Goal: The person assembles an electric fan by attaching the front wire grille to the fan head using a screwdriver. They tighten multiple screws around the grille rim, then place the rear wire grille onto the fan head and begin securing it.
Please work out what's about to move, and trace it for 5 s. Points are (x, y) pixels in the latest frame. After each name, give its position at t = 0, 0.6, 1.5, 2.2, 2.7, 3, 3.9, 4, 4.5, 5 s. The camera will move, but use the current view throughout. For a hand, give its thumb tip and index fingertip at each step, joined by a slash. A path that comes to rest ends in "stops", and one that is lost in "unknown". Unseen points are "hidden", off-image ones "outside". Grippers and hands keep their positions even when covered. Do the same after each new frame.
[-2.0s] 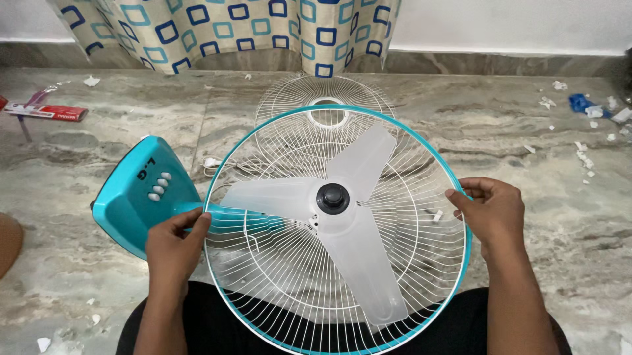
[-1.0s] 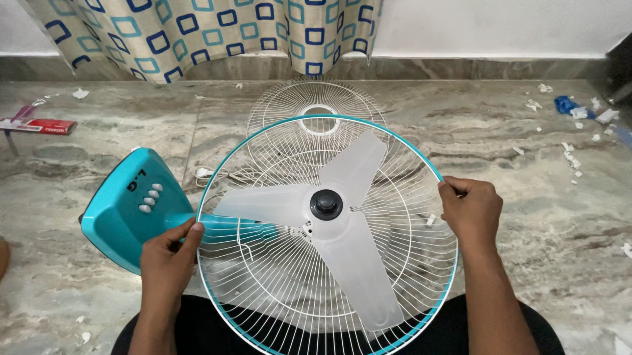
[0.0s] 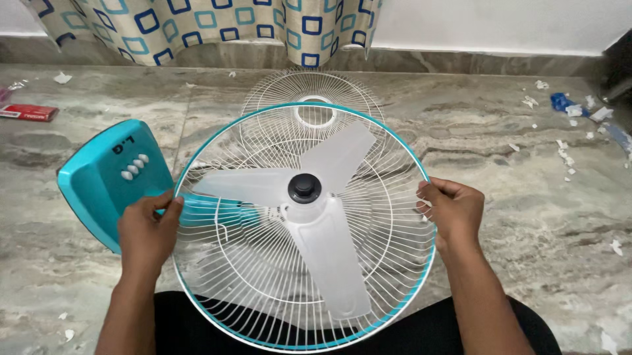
teal table fan with white blades and wire guard: (292, 192) (282, 197) (280, 197) (279, 195) (281, 200) (278, 198) (283, 201) stops
green-handled screwdriver: hidden (474, 233) (474, 233) (474, 233) (474, 233) (474, 233) (426, 214) (426, 215) (477, 212) (457, 256)
left hand: (179, 200)/(171, 193) (170, 208)/(163, 203) (170, 210)/(160, 201) (176, 210)/(146, 196) (436, 245)/(419, 189) (428, 228)/(427, 198) (427, 229)/(429, 188) stops
right hand: (423, 186)/(424, 182) (412, 184)/(414, 180) (413, 185)/(418, 180) (414, 185)/(414, 179) (414, 186)/(412, 179) (416, 173)/(411, 195) (427, 221)/(435, 222) (429, 218)/(436, 221) (485, 223)/(468, 218) (453, 257)/(454, 246)

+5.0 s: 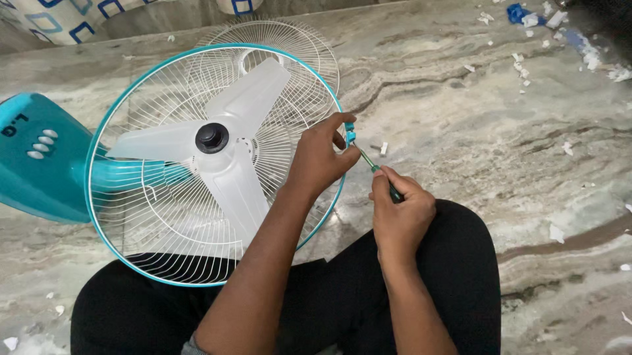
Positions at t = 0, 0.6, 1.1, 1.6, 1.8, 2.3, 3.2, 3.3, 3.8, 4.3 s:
right hand: (378, 175)/(380, 165) (369, 172)/(375, 164) (370, 171)/(373, 165) (367, 173)/(377, 160) (367, 176)/(375, 170) (368, 173)/(374, 167) (371, 172)/(377, 163) (368, 172)/(376, 164) (369, 173)/(377, 164) (361, 176)/(368, 170)

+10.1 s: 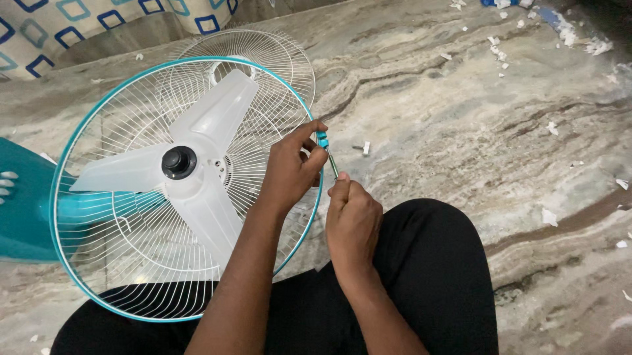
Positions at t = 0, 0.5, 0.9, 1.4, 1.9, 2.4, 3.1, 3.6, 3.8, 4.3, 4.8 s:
left hand: (319, 153)/(325, 131) (318, 152)/(324, 130) (318, 153)/(324, 131) (319, 154)/(324, 133) (319, 154)/(324, 134) (325, 155)/(319, 118) (320, 157)/(323, 124) stops
right hand: (339, 176)/(334, 200) (334, 187)/(343, 179) (334, 188)/(339, 182) (335, 186)/(344, 173) (345, 174)/(344, 183) (336, 183)/(346, 173) (342, 173)/(348, 172) (341, 176)/(344, 176) (341, 174)/(339, 182) (338, 175)/(343, 175) (333, 180)/(343, 177)

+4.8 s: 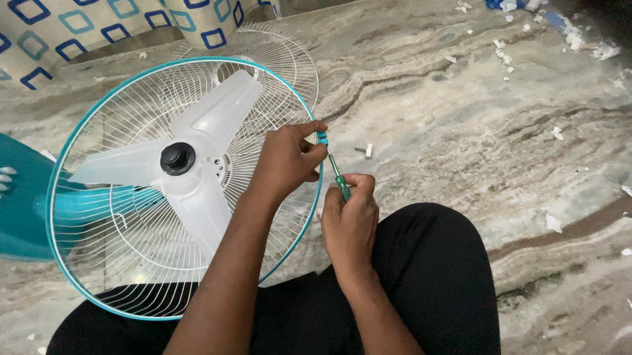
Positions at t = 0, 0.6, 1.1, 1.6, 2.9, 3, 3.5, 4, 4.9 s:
right hand: (335, 183)/(345, 180) (337, 183)/(333, 193) (338, 179)/(333, 189) (340, 179)/(339, 189) (338, 175)/(334, 181) (341, 174)/(332, 184) (338, 179)/(345, 174) (344, 178)/(337, 185) (337, 179)/(342, 174)

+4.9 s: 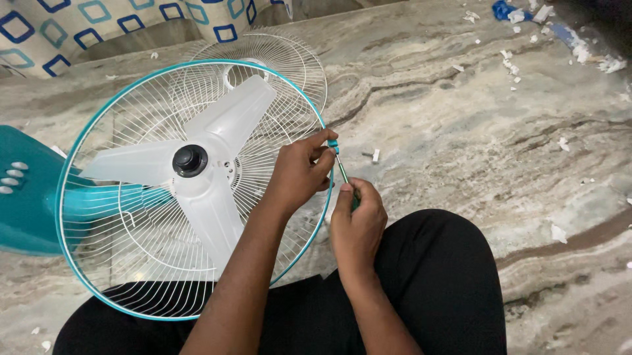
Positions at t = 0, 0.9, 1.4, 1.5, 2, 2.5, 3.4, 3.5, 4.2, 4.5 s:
right hand: (346, 184)/(350, 179) (338, 186)/(347, 177) (342, 179)/(332, 192) (346, 180)/(333, 191) (339, 193)/(348, 180) (337, 194)/(351, 181) (339, 194)/(351, 180) (339, 194)/(349, 182) (344, 187)/(350, 177) (361, 181)/(356, 174)

